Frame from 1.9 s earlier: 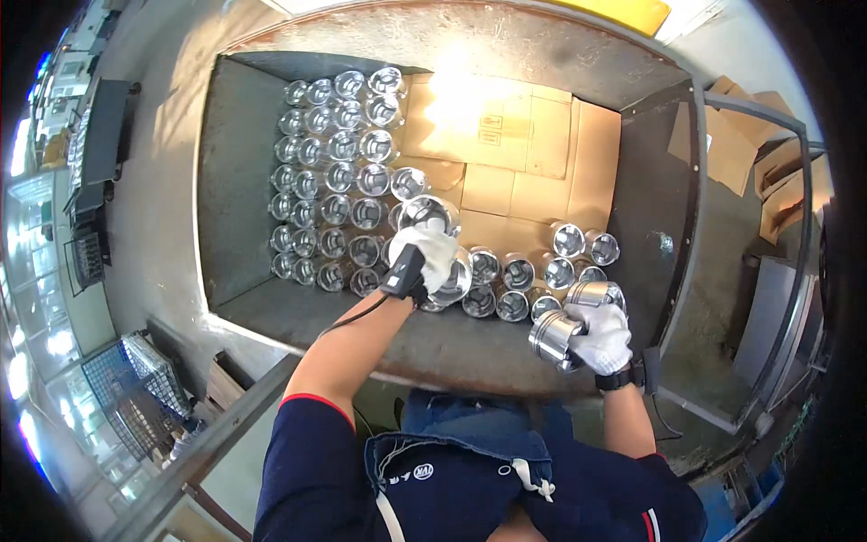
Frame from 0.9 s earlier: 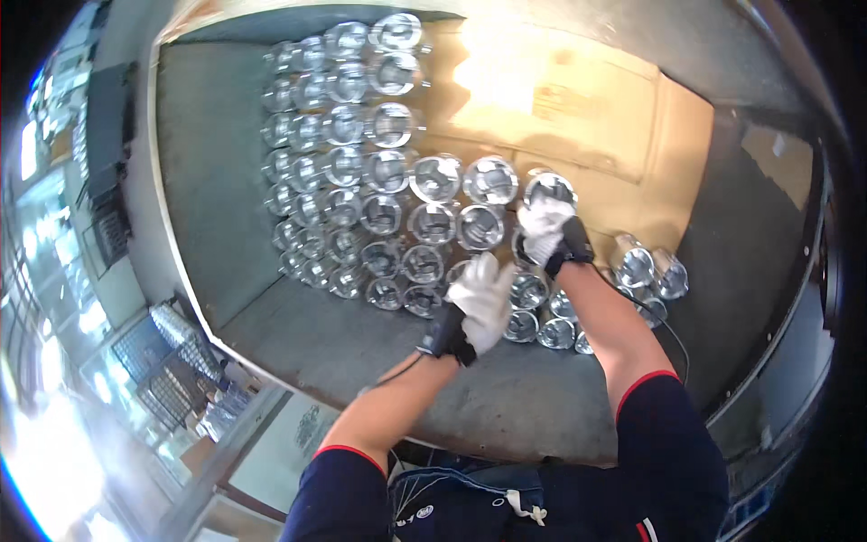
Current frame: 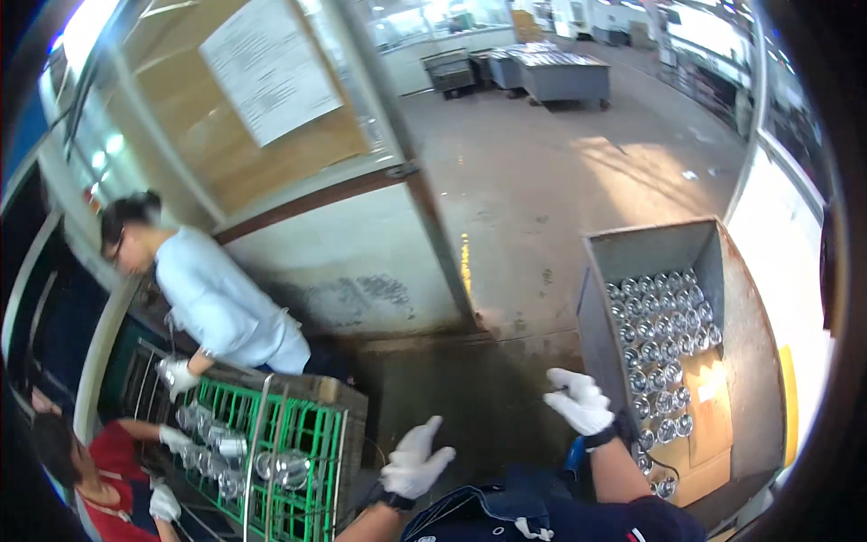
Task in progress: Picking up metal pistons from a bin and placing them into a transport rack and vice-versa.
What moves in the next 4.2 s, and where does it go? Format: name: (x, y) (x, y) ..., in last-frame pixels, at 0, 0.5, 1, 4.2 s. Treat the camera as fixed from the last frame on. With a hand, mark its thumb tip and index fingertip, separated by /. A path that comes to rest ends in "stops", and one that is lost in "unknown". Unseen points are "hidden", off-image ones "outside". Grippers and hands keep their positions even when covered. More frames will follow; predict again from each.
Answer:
left hand: (449, 451)/(434, 420) (257, 531)/(213, 523) (237, 497)/(234, 509) (254, 505)/(251, 507)
right hand: (551, 399)/(556, 376) (307, 441)/(292, 413) (271, 456)/(276, 440) (249, 442)/(249, 439)

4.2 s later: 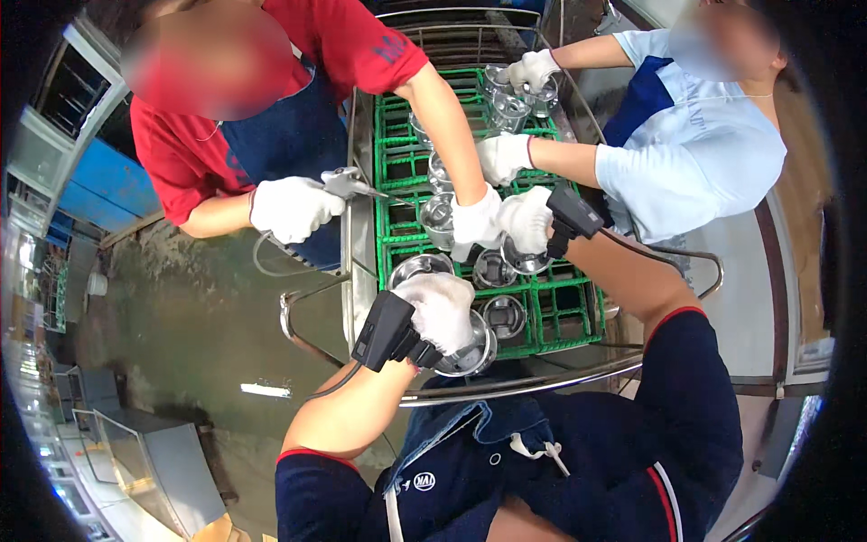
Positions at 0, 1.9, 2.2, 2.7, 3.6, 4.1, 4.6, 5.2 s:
pair of shiny metal pistons: (442, 314) (557, 488) outside outside outside outside outside outside
pair of shiny metal pistons: (523, 241) outside outside outside outside outside outside outside
left hand: (455, 309)/(446, 302) (556, 496)/(579, 498) outside outside outside outside outside outside
right hand: (510, 216)/(516, 216) outside outside outside outside outside (439, 539)/(439, 537) outside

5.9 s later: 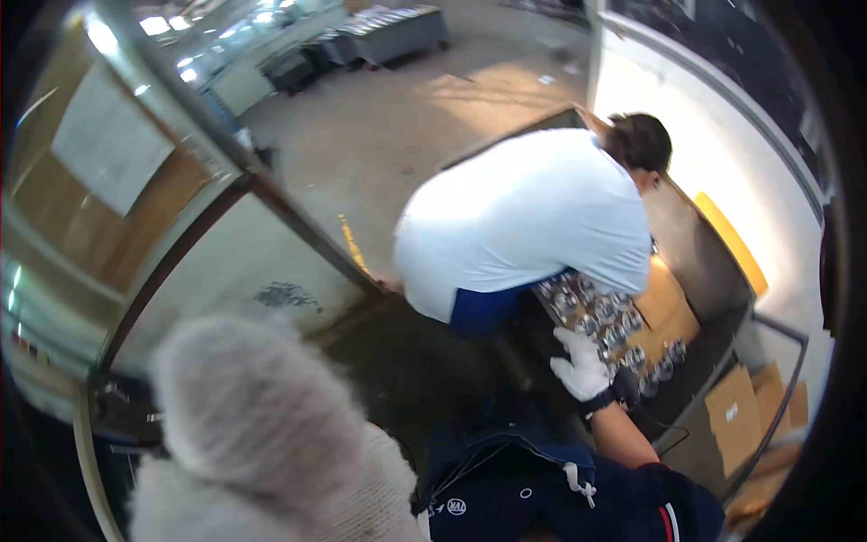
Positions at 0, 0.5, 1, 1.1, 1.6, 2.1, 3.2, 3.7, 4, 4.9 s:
pair of shiny metal pistons: hidden hidden hidden hidden hidden outside (222, 526) (229, 533) (222, 528) (225, 518)
pair of shiny metal pistons: hidden hidden hidden hidden hidden (282, 495) (282, 495) (316, 488) (314, 483) (266, 514)
right hand: (557, 363)/(561, 332) (535, 399)/(525, 371) (487, 453)/(469, 431) (460, 477)/(440, 456) outside outside (258, 537)/(258, 533) (341, 481)/(345, 477) (337, 470)/(342, 469) (273, 519)/(275, 511)

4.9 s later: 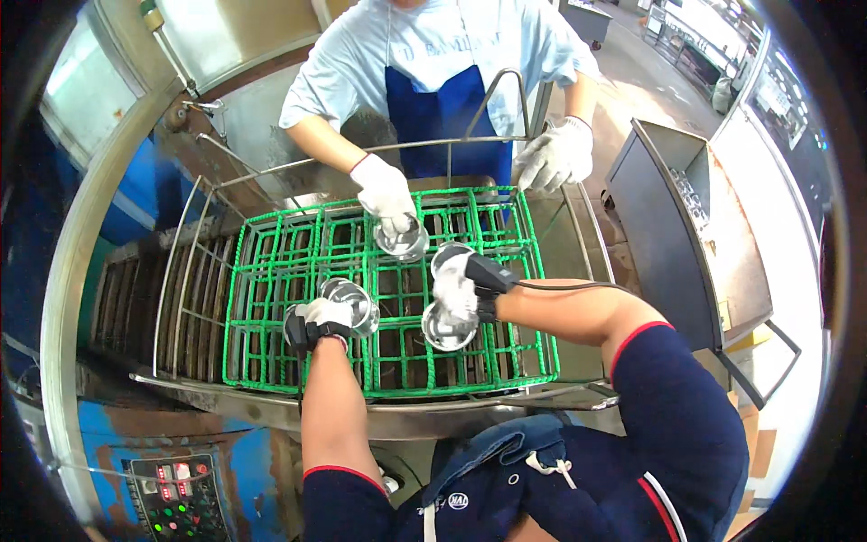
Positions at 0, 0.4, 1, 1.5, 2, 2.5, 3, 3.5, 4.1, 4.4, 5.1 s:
pair of shiny metal pistons: (329, 314) (327, 298) (717, 270) (694, 238) (723, 234) (727, 252) (732, 305) (737, 316) (734, 317) (734, 317) hidden
pair of shiny metal pistons: (451, 298) (640, 295) (715, 371) (737, 329) (731, 312) (701, 310) (714, 302) (714, 302) (714, 302) (714, 302) hidden
left hand: (345, 310)/(325, 311) (316, 286)/(329, 272) (708, 284)/(705, 237) (690, 239)/(691, 228) (723, 234)/(720, 232) (729, 254)/(727, 254) (731, 308)/(731, 309) (732, 322)/(739, 321) (716, 279)/(713, 266) (691, 272)/(680, 253) (635, 436)/(604, 453)
right hand: (445, 314)/(460, 299) (655, 327)/(662, 265) (717, 374)/(713, 377) (738, 331)/(736, 337) (729, 310)/(729, 311) (699, 310)/(698, 313) (700, 316)/(708, 329) (696, 309)/(705, 321) (699, 299)/(693, 303) (716, 280)/(708, 281) (659, 379)/(636, 378)

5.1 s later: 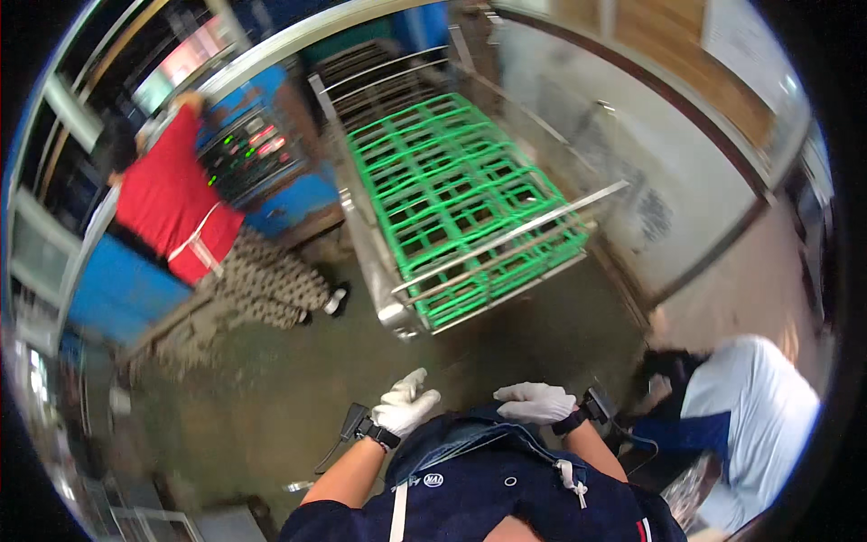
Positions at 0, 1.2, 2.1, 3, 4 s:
metal rack with green grid: (463, 206) (463, 206) (446, 185) (406, 248) (427, 260)
left hand: (435, 395)/(418, 372) (279, 367)/(272, 363) (311, 172)/(324, 173) (281, 237)/(267, 262) (316, 348)/(313, 359)
right hand: (502, 412)/(502, 397) (390, 271)/(418, 256) (406, 191)/(397, 216) (395, 394)/(407, 398) (507, 187)/(526, 188)

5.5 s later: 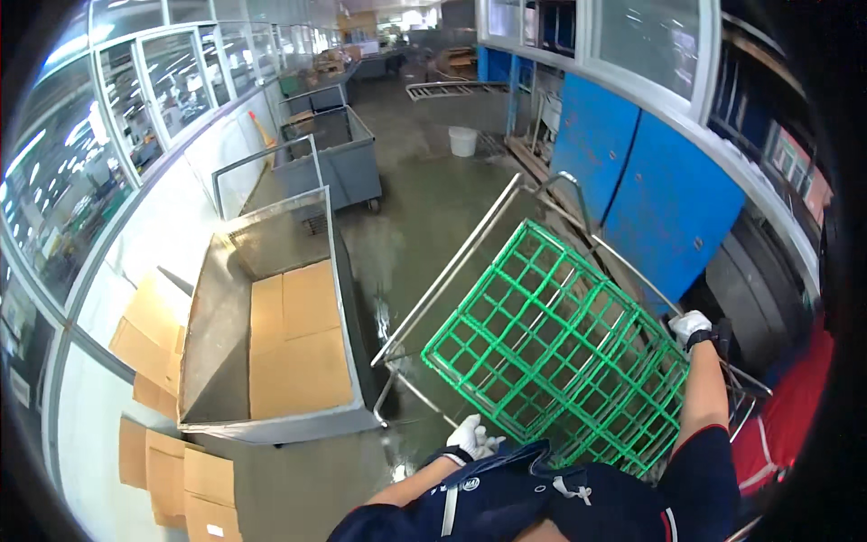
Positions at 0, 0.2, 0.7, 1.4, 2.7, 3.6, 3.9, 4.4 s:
metal rack with green grid: (562, 355) (560, 347) (565, 355) (570, 366) (565, 367) (538, 381) (546, 388) (598, 295)
left hand: (475, 413)/(478, 422) (478, 414)/(482, 425) (482, 417)/(483, 433) (483, 422)/(481, 438) (485, 410)/(483, 427) (494, 432)/(481, 452) (511, 410)/(497, 437) (586, 341)/(588, 348)
right hand: (671, 321)/(679, 335) (669, 310)/(674, 321) (676, 320)/(683, 329) (681, 331)/(691, 335) (682, 336)/(690, 342) (554, 436)/(568, 397) (550, 457)/(567, 447) (609, 333)/(622, 334)

